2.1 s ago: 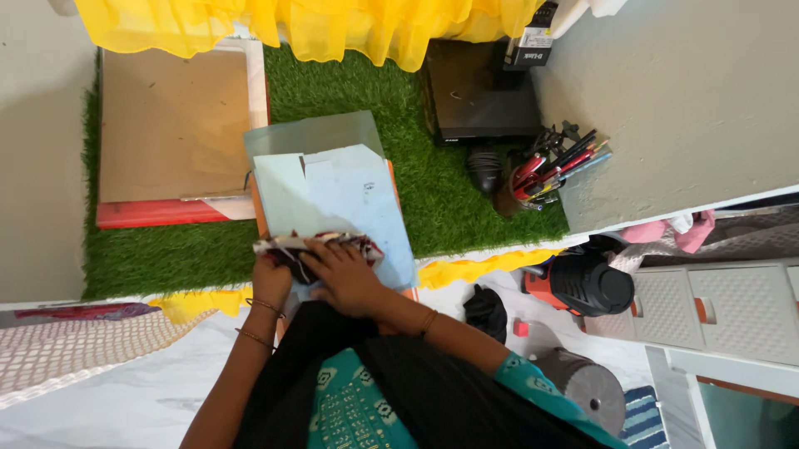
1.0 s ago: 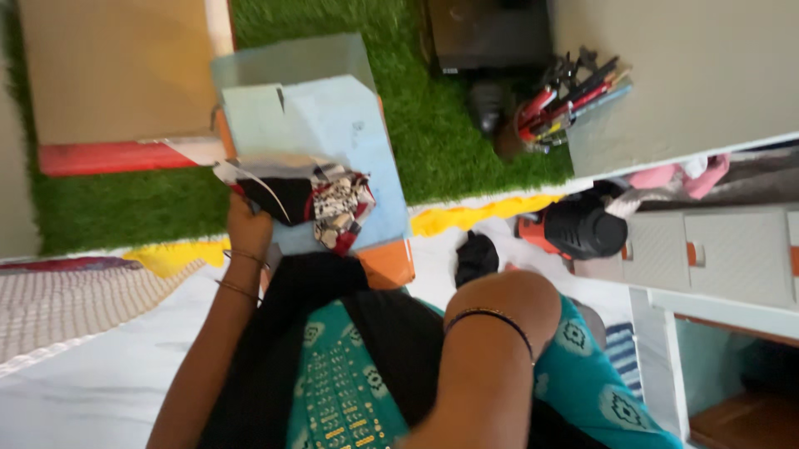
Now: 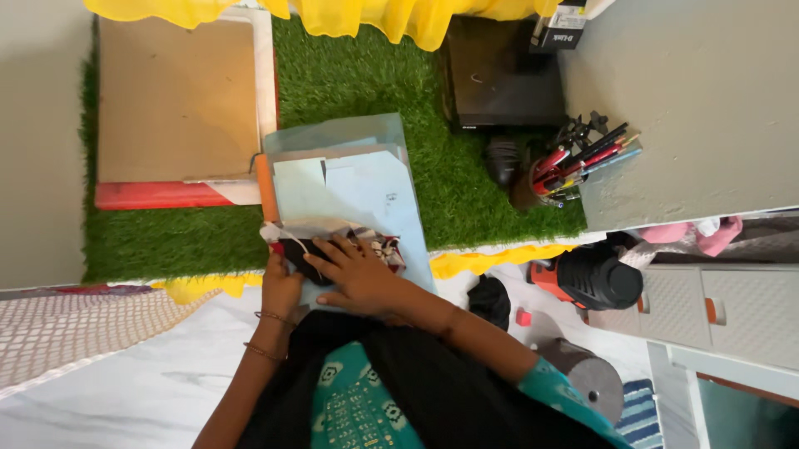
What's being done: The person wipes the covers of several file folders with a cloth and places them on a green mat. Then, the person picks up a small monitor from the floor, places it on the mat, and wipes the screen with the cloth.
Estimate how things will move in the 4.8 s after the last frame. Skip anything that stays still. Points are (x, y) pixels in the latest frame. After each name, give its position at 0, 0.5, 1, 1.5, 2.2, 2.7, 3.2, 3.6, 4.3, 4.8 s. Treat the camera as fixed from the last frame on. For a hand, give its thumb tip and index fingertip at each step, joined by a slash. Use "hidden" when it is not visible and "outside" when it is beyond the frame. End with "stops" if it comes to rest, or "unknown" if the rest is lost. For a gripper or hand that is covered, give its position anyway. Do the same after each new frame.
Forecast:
translucent blue plastic document folder: (345, 207) (345, 222) (341, 219) (344, 206) (347, 156) (333, 201) (345, 199) (352, 211) stops
red, black and white patterned cloth: (335, 252) (307, 186) (383, 177) (328, 255) (410, 151) (446, 229) (346, 239) (335, 180) (408, 151) (469, 184)
left hand: (304, 265)/(295, 241) (302, 267)/(290, 240) (300, 264)/(291, 238) (288, 253)/(292, 235) (313, 238)/(323, 226) (312, 255)/(308, 232) (317, 264)/(312, 251) stops
right hand: (319, 298)/(304, 250) (293, 218)/(286, 178) (357, 206)/(362, 169) (332, 331)/(314, 269) (425, 233)/(436, 202) (441, 225)/(453, 221) (332, 291)/(327, 245) (311, 229)/(309, 186) (381, 184)/(387, 149) (450, 193)/(464, 170)

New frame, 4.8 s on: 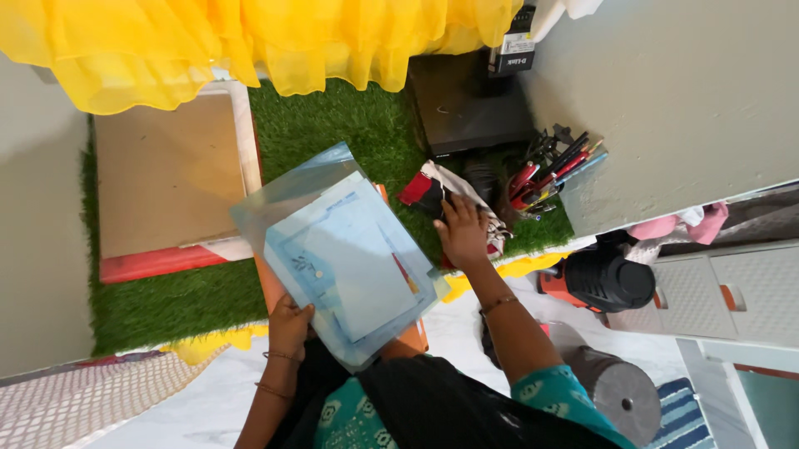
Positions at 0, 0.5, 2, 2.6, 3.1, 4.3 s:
translucent blue plastic document folder: (340, 254) (334, 252) (252, 249) (187, 197) (164, 188) (157, 180)
left hand: (312, 305)/(310, 296) (307, 305)/(305, 291) (195, 280)/(185, 259) (138, 288)/(132, 273) (137, 273)/(119, 267) (293, 280)/(281, 261)
right hand: (434, 221)/(444, 197) (399, 256)/(410, 233) (330, 272)/(331, 227) (263, 223)/(266, 190) (230, 215)/(254, 182) (421, 223)/(434, 194)

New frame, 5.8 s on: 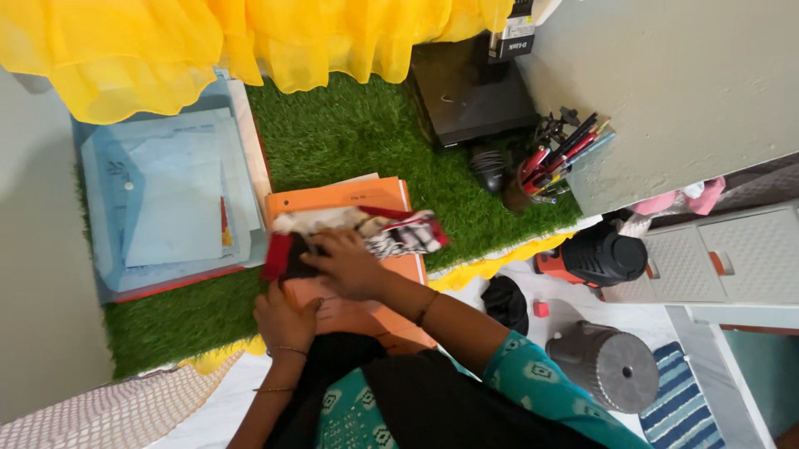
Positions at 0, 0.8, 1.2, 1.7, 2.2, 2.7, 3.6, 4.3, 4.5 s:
orange printed file folder: (350, 269) (346, 263) (347, 262) (346, 263) (351, 248) (357, 256) stops
red, black and white patterned cloth: (350, 239) (400, 253) (396, 287) (400, 274) (401, 266) (416, 262) (383, 269) (337, 307) (331, 267)
left hand: (320, 301)/(274, 280) (318, 301)/(278, 280) (315, 319)/(282, 304) (310, 337)/(298, 341) (315, 332)/(307, 327) (311, 353)/(306, 344) (333, 359)/(322, 343) (291, 367)/(311, 340) (291, 367)/(313, 342)
right hand: (320, 278)/(304, 252) (362, 294)/(364, 254) (393, 328)/(389, 294) (409, 304)/(408, 280) (379, 319)/(390, 273) (420, 282)/(409, 260) (373, 289)/(365, 253) (318, 343)/(286, 317) (309, 298)/(284, 264)

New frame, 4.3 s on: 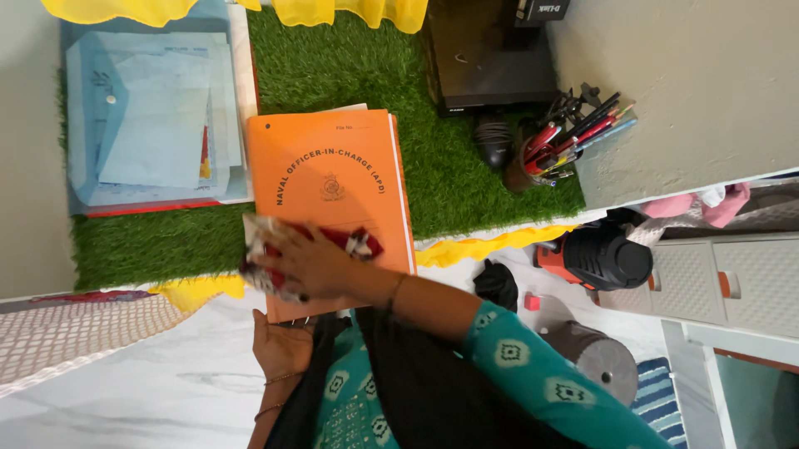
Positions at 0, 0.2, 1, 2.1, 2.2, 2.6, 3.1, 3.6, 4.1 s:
orange printed file folder: (331, 212) (331, 211) (331, 216) (395, 129) (400, 128) (359, 181) (353, 205) stops
red, black and white patterned cloth: (306, 256) (305, 213) (350, 281) (515, 210) (535, 219) (464, 232) (492, 222) (334, 223) (276, 187)
left hand: (254, 308)/(280, 286) (254, 308)/(283, 288) (272, 295)/(286, 284) (344, 252)/(352, 235) (347, 248)/(355, 234) (339, 247)/(337, 228) (342, 256)/(334, 237) (314, 245)/(332, 240) (334, 263)/(324, 265)
right hand: (285, 290)/(255, 257) (282, 244)/(260, 204) (326, 327)/(314, 271) (466, 204)/(464, 189) (480, 207)/(484, 193) (433, 228)/(436, 221) (476, 230)/(496, 222) (326, 274)/(306, 238) (282, 234)/(258, 204)

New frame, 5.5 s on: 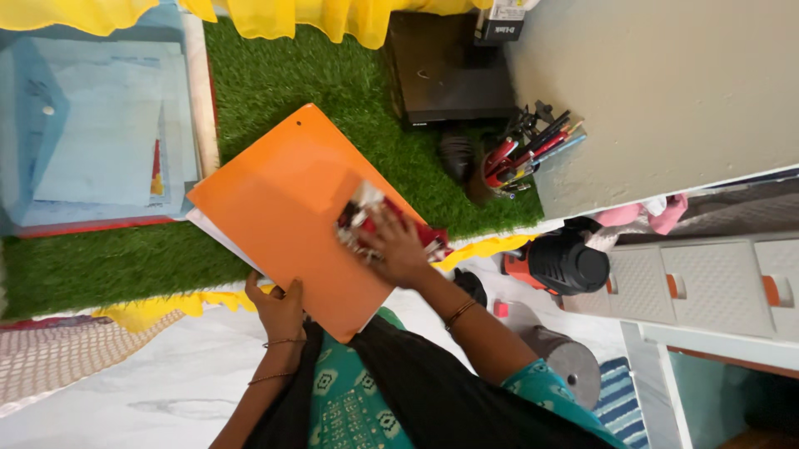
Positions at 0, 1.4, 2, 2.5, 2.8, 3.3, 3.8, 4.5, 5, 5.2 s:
orange printed file folder: (312, 220) (308, 178) (324, 170) (312, 164) (321, 209) (322, 220) (317, 222) stops
red, black and white patterned cloth: (385, 228) (421, 200) stops
left hand: (297, 281)/(259, 269) (359, 247)/(345, 227) (367, 223)/(342, 198) (374, 246)/(317, 199) (357, 262)/(327, 221) (275, 246)/(243, 227) (265, 243)/(240, 224) (263, 243)/(241, 221) (252, 241)/(252, 227) (251, 241)/(249, 227)
right hand: (362, 262)/(353, 229) (374, 266)/(369, 229) (386, 229)/(386, 203) (385, 233)/(376, 214) (384, 242)/(377, 226) (385, 234)/(379, 232) (385, 239)/(396, 217) (379, 238)/(390, 209) (376, 242)/(396, 211) (375, 244)/(396, 211)

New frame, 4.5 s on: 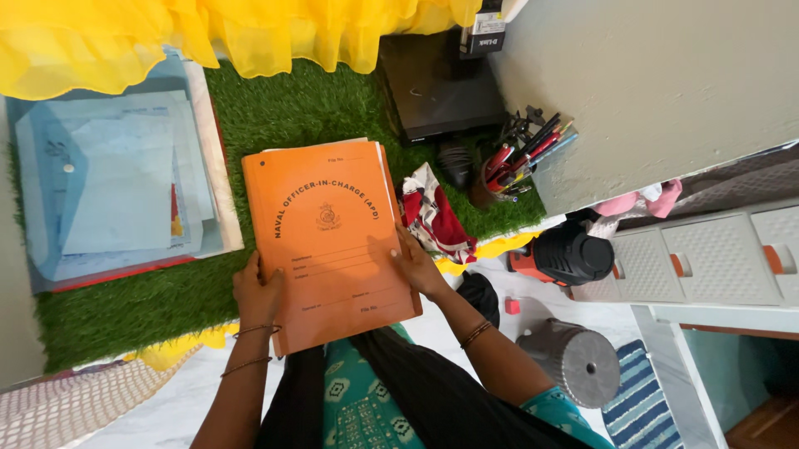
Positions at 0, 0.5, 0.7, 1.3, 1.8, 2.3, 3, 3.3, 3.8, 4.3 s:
orange printed file folder: (331, 244) (329, 246) (328, 246) (328, 248) (328, 247) (332, 247) (265, 244) (195, 226) (120, 190) (111, 166)
left hand: (280, 272)/(256, 253) (271, 271)/(268, 258) (269, 272)/(266, 258) (268, 273)/(263, 260) (269, 272)/(265, 258) (276, 268)/(251, 257) (192, 278)/(184, 271) (111, 264)/(107, 259) (27, 220)/(24, 221) (58, 195)/(34, 188)
right hand: (392, 255)/(399, 225) (389, 259)/(404, 226) (389, 261)/(404, 226) (388, 262)/(404, 226) (389, 263)/(405, 227) (391, 268)/(409, 227) (338, 264)/(356, 222) (274, 242)/(285, 198) (199, 205)/(205, 162) (188, 189)/(194, 150)

